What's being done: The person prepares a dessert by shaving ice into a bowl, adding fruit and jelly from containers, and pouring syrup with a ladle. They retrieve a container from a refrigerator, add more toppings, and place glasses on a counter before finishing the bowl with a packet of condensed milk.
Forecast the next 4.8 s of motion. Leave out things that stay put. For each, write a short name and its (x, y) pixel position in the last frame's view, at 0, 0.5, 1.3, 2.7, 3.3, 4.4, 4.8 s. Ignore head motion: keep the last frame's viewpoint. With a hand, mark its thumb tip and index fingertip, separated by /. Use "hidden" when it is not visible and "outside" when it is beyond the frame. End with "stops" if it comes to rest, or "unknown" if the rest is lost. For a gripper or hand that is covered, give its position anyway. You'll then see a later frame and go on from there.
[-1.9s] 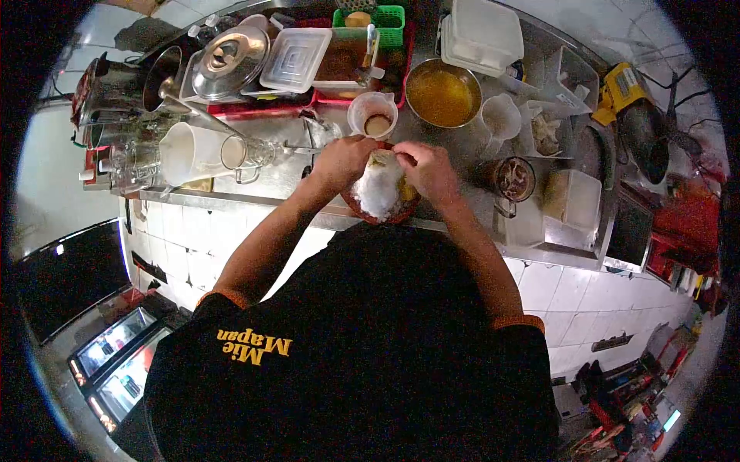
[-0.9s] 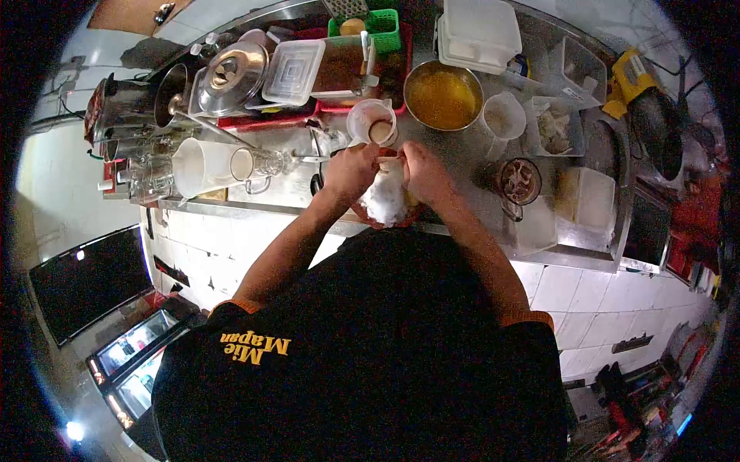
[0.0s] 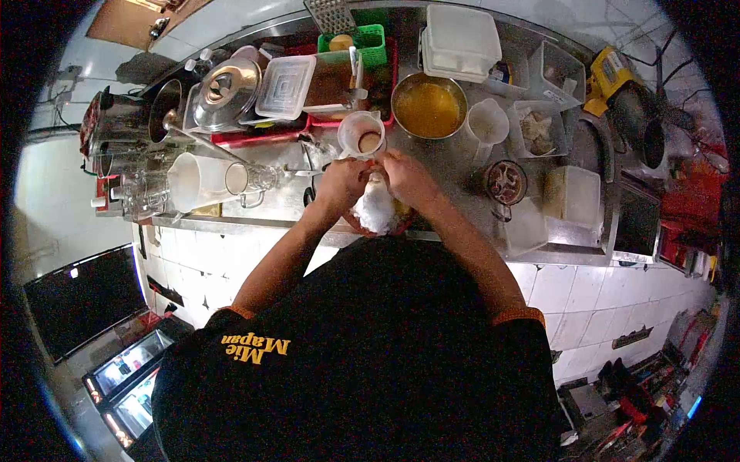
small plastic topping bag: (377, 177) (376, 171) (383, 169) (413, 186) (419, 187) hidden hidden
left hand: (367, 179)/(361, 173) (364, 173)/(356, 172) (371, 180)/(362, 176) (376, 173)/(377, 173) (394, 181)/(389, 177) (404, 191)/(400, 187) (401, 198)/(398, 193)
right hand: (384, 171)/(381, 163) (393, 173)/(386, 160) (395, 171)/(403, 173) (416, 174)/(420, 172) (426, 169)/(427, 177) (410, 208)/(426, 208) (410, 210)/(424, 208)

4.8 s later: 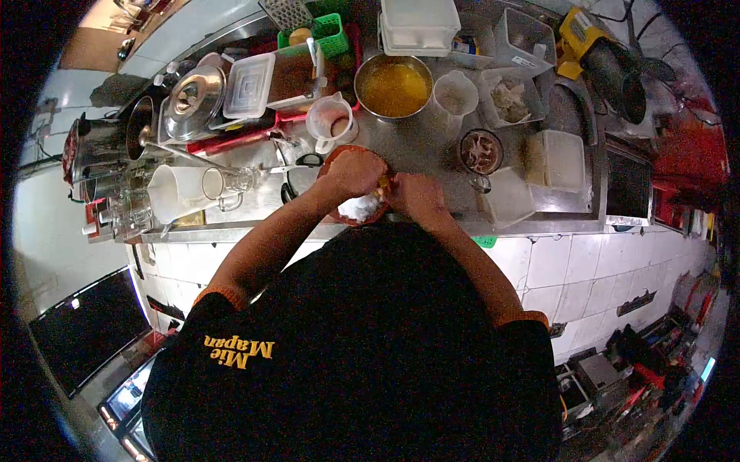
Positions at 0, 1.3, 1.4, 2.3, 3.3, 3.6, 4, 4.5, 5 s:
small plastic topping bag: hidden hidden hidden hidden hidden hidden (402, 186) (362, 220) (315, 177)
left hand: (375, 181)/(372, 177) (376, 175)/(378, 171) (378, 175)/(378, 172) (363, 164)/(357, 160) (310, 191)/(308, 184) (303, 207)/(302, 204) (284, 230)/(289, 226) (304, 248)/(312, 244) (299, 174)/(305, 170)
right hand: (385, 192)/(401, 189) (391, 180)/(398, 181) (390, 180)/(398, 183) (386, 189)/(405, 191) (371, 161)/(373, 156) (371, 163)/(370, 157) (395, 168)/(385, 165) (372, 204)/(363, 199) (310, 177)/(314, 164)

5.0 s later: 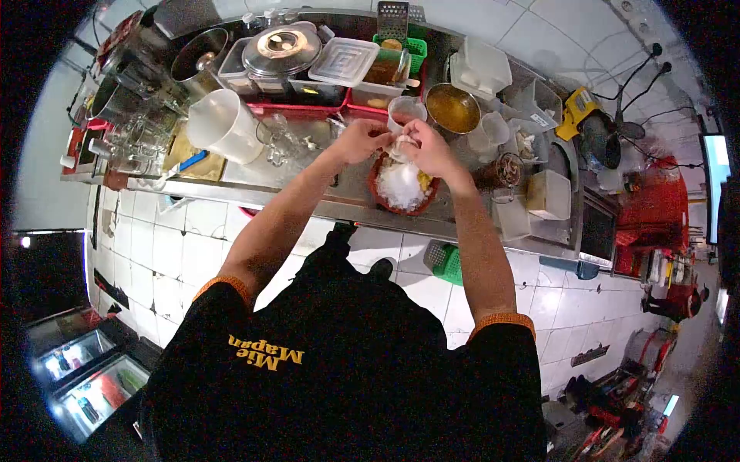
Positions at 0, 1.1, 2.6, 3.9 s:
left hand: (390, 139)/(391, 140) (387, 145)/(392, 143) (349, 142)/(346, 155) (365, 132)/(368, 126)
right hand: (399, 145)/(403, 137) (397, 143)/(400, 135) (403, 140)/(405, 139) (409, 154)/(411, 152)

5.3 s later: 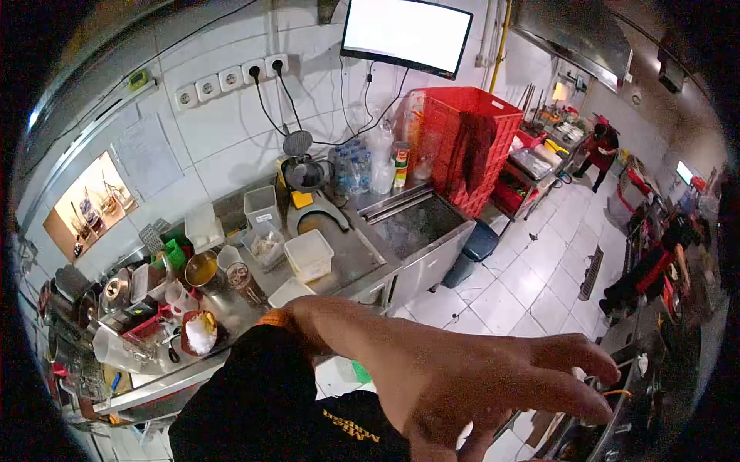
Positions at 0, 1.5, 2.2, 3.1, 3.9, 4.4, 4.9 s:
small plastic topping bag: hidden (547, 229) (535, 246) (550, 228) (534, 239) hidden hidden
left hand: outside/(591, 410) (461, 254)/(455, 262) (471, 254)/(468, 265) (483, 259)/(481, 261) (483, 249)/(482, 258) (490, 253)/(486, 265) (486, 325)/(480, 340)
right hand: (506, 393)/(506, 389) (550, 229)/(547, 228) (538, 244)/(535, 244) (552, 228)/(550, 229) (534, 239)/(533, 239) (517, 263)/(516, 265) (508, 253)/(508, 256)

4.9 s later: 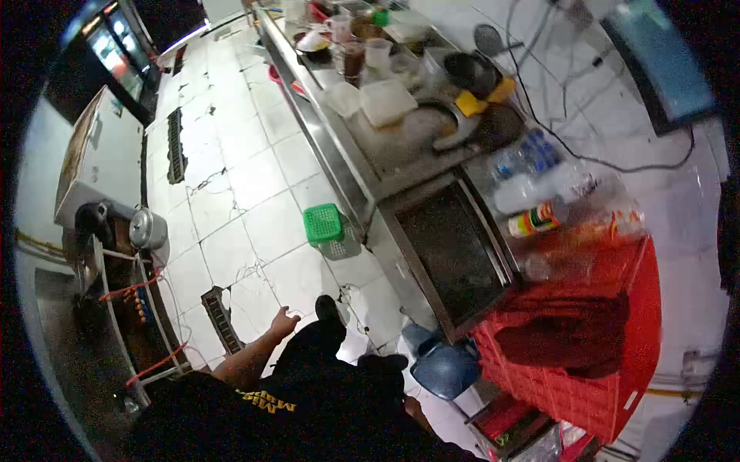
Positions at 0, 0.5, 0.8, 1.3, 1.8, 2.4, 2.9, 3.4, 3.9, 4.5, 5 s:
red bowl of shaved ice: (312, 45) (312, 45) (312, 45) (312, 45) (312, 45) (315, 55) (305, 21) (307, 31) stops
square translucent plastic lid: hidden hidden hidden outside outside outside outside outside (322, 58) (327, 54) (327, 54)
left hand: (299, 320)/(288, 311) (248, 328)/(255, 323) (200, 262)/(205, 257) (185, 174)/(186, 179) (204, 105)/(207, 112) (284, 32)/(287, 38) outside outside outside outside outside
right hand: (403, 391)/(401, 392) (294, 259)/(301, 259) (261, 204)/(270, 214) (241, 147)/(248, 163) (256, 114)/(259, 118) (317, 49)/(319, 57) outside outside (328, 63)/(332, 66) outside outside

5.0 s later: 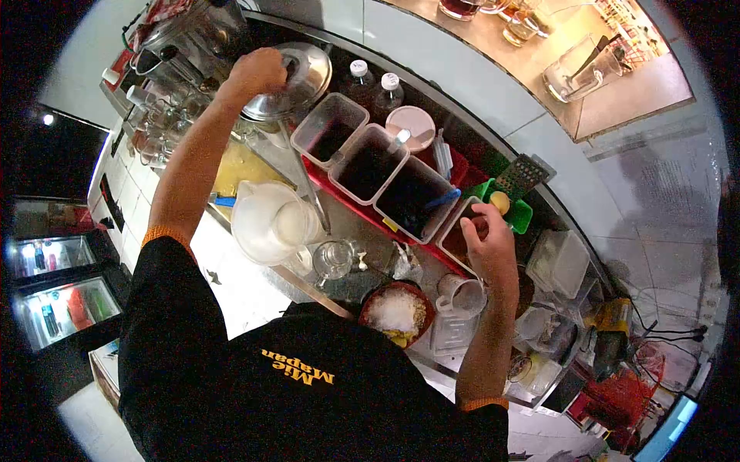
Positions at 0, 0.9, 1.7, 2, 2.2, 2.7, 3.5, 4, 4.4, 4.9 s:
red bowl of shaved ice: (397, 314) (397, 316) (399, 293) (397, 277) (396, 275) (402, 281) (401, 299) (403, 300) (402, 301) (400, 308)
blue-handled ladle: (441, 200) (419, 197) (424, 195) (441, 198) (452, 200) (460, 213) (420, 317) (430, 317) (434, 320) (463, 287)
left hand: (280, 68)/(272, 67) (370, 324)/(364, 319) (366, 310)/(362, 314) (364, 299)/(360, 303) (363, 297)/(360, 301) (365, 294)/(363, 298) (364, 314)/(363, 314) (368, 317)/(372, 319) (366, 317)/(369, 319) (362, 322)/(365, 325)
right hand: (465, 223)/(475, 212) (413, 200)/(419, 196) (427, 186)/(426, 191) (454, 186)/(450, 193) (473, 192)/(466, 196) (483, 206)/(475, 205) (427, 345)/(425, 346) (432, 343)/(432, 339) (437, 344)/(434, 341) (467, 294)/(470, 288)

